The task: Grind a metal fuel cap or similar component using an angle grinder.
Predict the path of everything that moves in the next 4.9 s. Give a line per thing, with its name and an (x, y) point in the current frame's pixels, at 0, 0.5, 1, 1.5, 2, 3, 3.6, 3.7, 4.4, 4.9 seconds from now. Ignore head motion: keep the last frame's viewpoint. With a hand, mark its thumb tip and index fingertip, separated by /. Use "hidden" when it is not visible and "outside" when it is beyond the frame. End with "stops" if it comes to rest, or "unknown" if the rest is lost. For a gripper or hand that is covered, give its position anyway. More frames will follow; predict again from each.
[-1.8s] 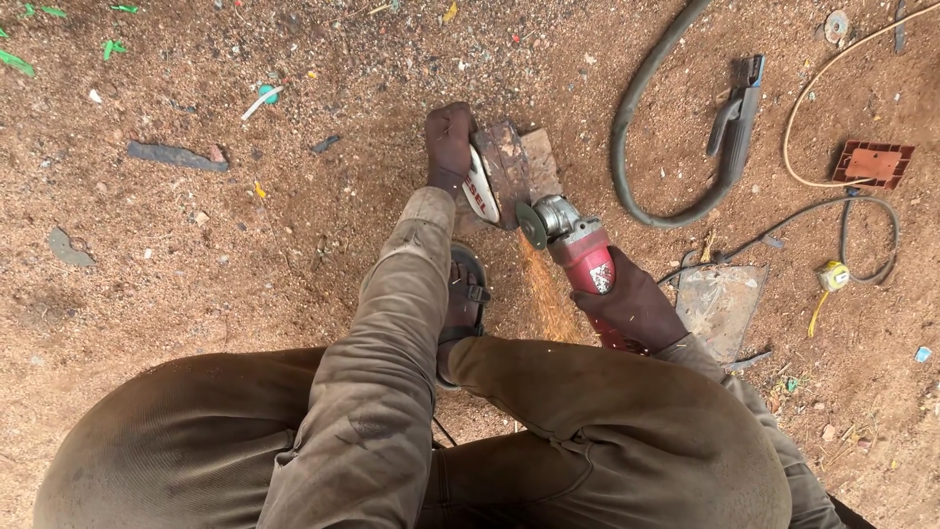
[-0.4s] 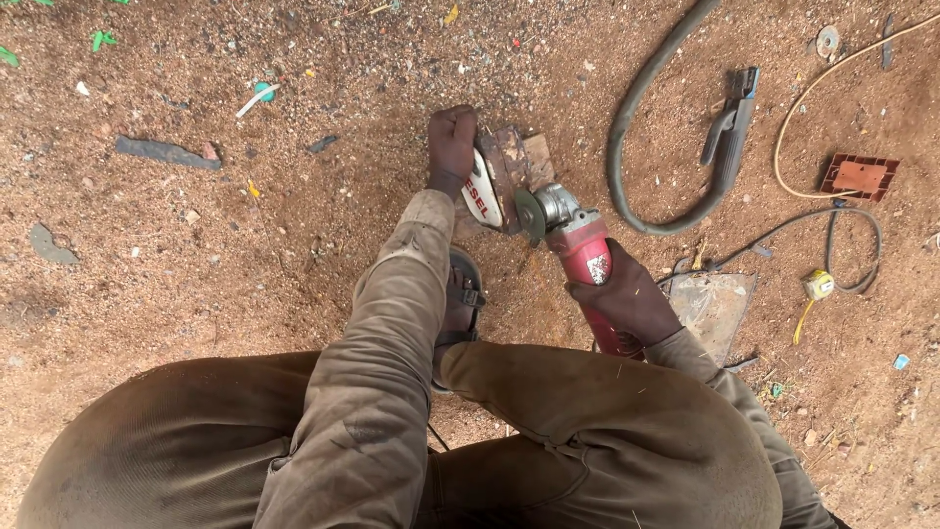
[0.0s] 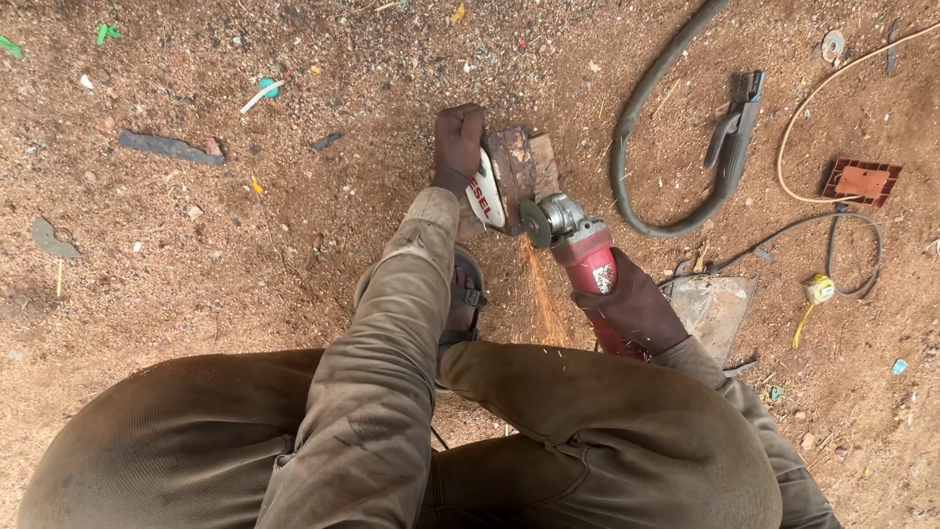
red angle grinder: (585, 263) (585, 253) (585, 251) (584, 256) (587, 265) (588, 250) (584, 243) (584, 243) (586, 255) (590, 247)
right hand: (576, 298)/(588, 262) (574, 287)/(590, 252) (571, 286)/(588, 251) (570, 289)/(584, 256) (575, 300)/(591, 265) (574, 281)/(591, 249) (569, 272)/(587, 242) (566, 275)/(580, 244) (572, 286)/(590, 252) (574, 278)/(589, 244)

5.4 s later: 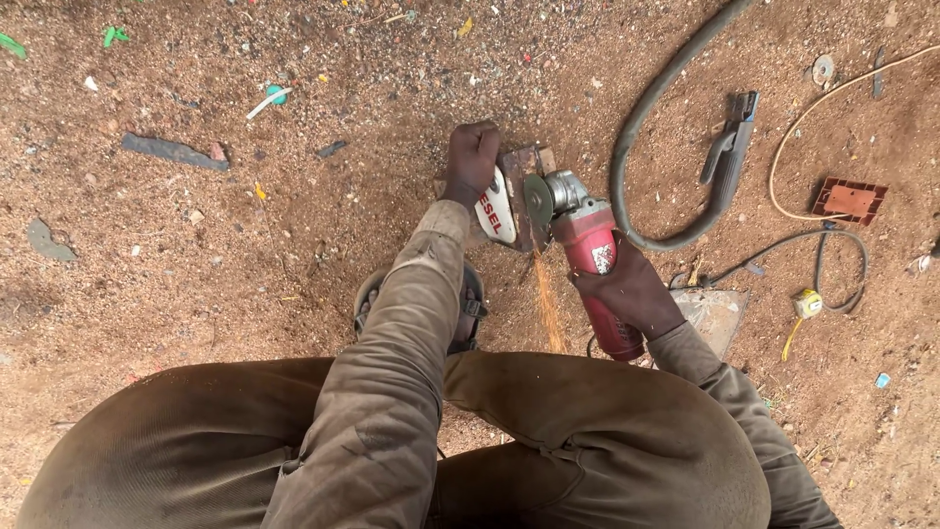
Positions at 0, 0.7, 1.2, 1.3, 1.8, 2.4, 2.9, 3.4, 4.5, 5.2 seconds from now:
right hand: (573, 277)/(594, 239) (575, 278)/(593, 242) (584, 288)/(598, 253) (581, 285)/(598, 248) (580, 291)/(595, 258) (577, 269)/(598, 227) (573, 264)/(593, 227) (578, 266)/(594, 238) (582, 272)/(602, 233) (577, 270)/(597, 243)

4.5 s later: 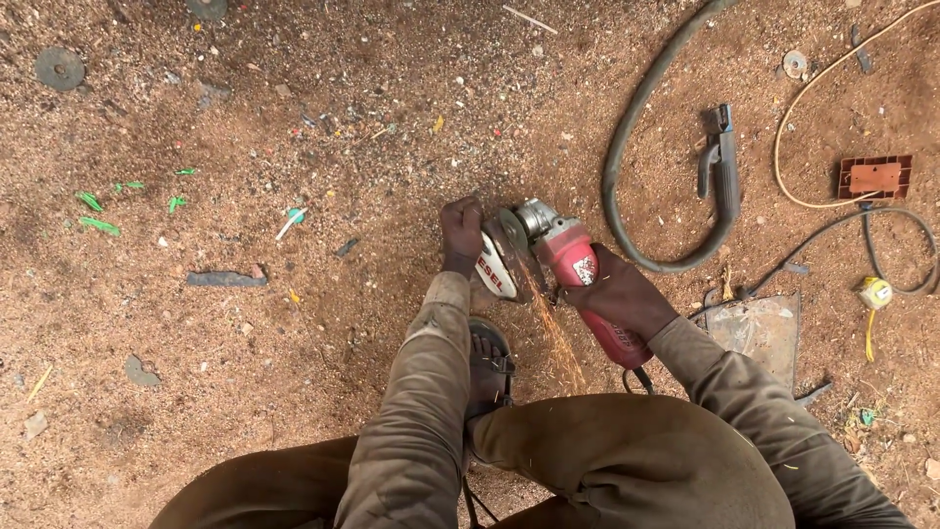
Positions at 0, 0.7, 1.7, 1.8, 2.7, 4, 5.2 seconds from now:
red angle grinder: (574, 263) (572, 262) (568, 257) (568, 257) (562, 250) (591, 300) (615, 313)
white DIESEL fuel cap assembly: (501, 262) (501, 261) (500, 263) (500, 261) (497, 262) (500, 260) (484, 247)
left hand: (475, 205)/(476, 223) (472, 202)/(482, 208) (474, 202)/(479, 213) (474, 202)/(478, 216) (471, 205)/(478, 217) (466, 207)/(466, 224) (414, 223)/(425, 243)
right hand: (565, 297)/(581, 258) (563, 296)/(580, 267) (561, 287)/(577, 258) (558, 289)/(574, 258) (555, 283)/(575, 251) (584, 332)/(596, 301) (607, 340)/(611, 324)

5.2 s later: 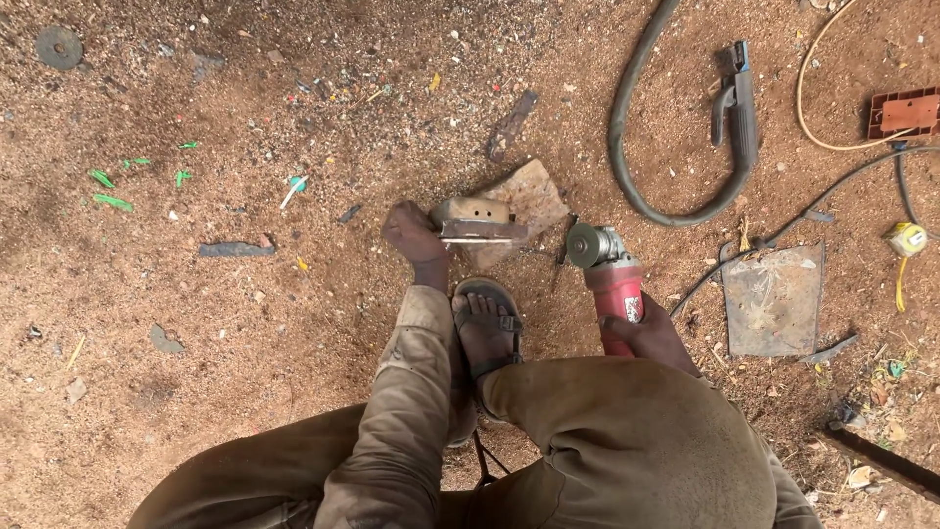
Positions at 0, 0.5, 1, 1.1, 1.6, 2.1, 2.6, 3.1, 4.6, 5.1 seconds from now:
red angle grinder: (615, 291) (615, 293) (636, 291) (644, 292) (633, 284) (602, 272) (616, 273) (617, 273) (635, 268) (636, 265)
white DIESEL fuel cap assembly: (479, 223) (449, 187) (437, 187) (446, 174) (502, 212) (505, 212) (514, 217) (516, 215) (500, 190) (522, 222)
left hand: (405, 201)/(417, 221) (422, 213)/(423, 221) (420, 186)/(429, 181) (432, 184)/(421, 179) (481, 200)/(481, 169) (504, 235)/(480, 162) (519, 242)/(496, 170) (515, 240)/(494, 191) (506, 259)/(514, 233) (497, 232)/(485, 205)
right hand: (605, 320)/(612, 302) (602, 321)/(610, 314) (621, 317)/(628, 308) (629, 319)/(635, 311) (628, 301)/(629, 287) (589, 295)/(600, 264) (602, 291)/(612, 270) (606, 295)/(615, 272) (624, 292)/(629, 276) (624, 284)/(630, 266)

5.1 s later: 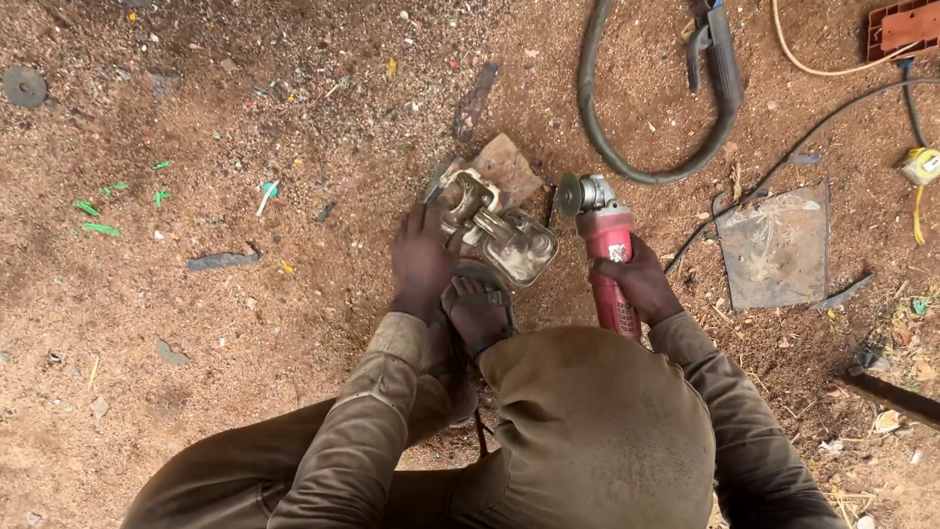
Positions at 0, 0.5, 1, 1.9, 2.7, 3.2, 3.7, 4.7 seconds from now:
red angle grinder: (608, 244) (634, 232) (575, 221) (571, 221) (567, 226) (569, 216) (568, 211) (580, 226)
white DIESEL fuel cap assembly: (479, 216) (496, 221) (498, 218) (495, 218) (493, 220) (496, 223) (495, 222) (489, 220)
left hand: (457, 229)/(439, 204) (473, 223)/(448, 186) (474, 225)/(455, 215) (473, 221)/(452, 219) (477, 216)/(453, 221) (466, 218)/(455, 218) (464, 219)/(452, 214) (468, 202)/(457, 194)
right hand: (596, 265)/(604, 246) (623, 254)/(628, 230) (567, 246)/(572, 226) (559, 249)/(587, 223) (560, 254)/(570, 227) (559, 245)/(564, 203) (560, 241)/(564, 212) (571, 249)/(576, 228)

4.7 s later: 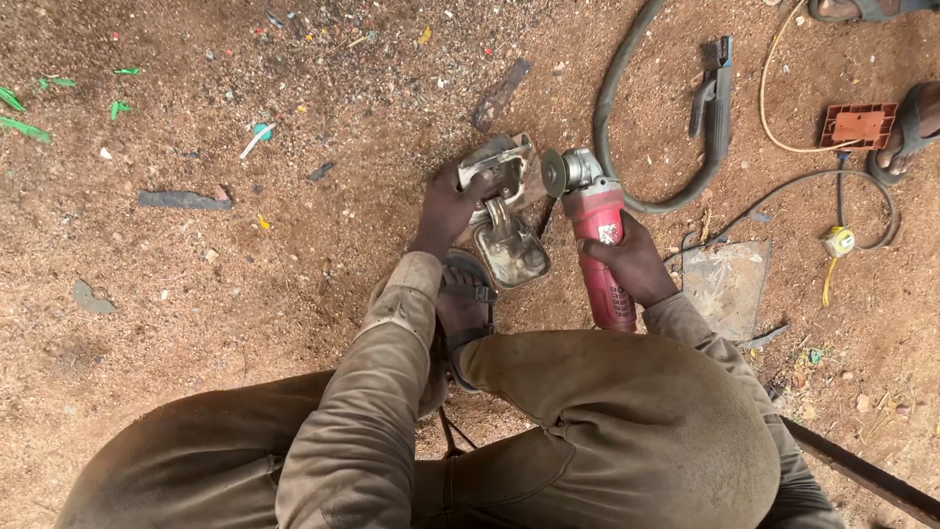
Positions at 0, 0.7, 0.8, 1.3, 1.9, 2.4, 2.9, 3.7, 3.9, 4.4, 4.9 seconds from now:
white DIESEL fuel cap assembly: (501, 201) (517, 239) stops
left hand: (486, 178)/(470, 169) (501, 191)/(468, 200) (503, 192)/(470, 200) (496, 194)/(460, 202) (494, 194)/(462, 204) (494, 196)/(474, 212) (498, 199)/(480, 221) (497, 197)/(474, 203) (493, 200)/(463, 203) stops

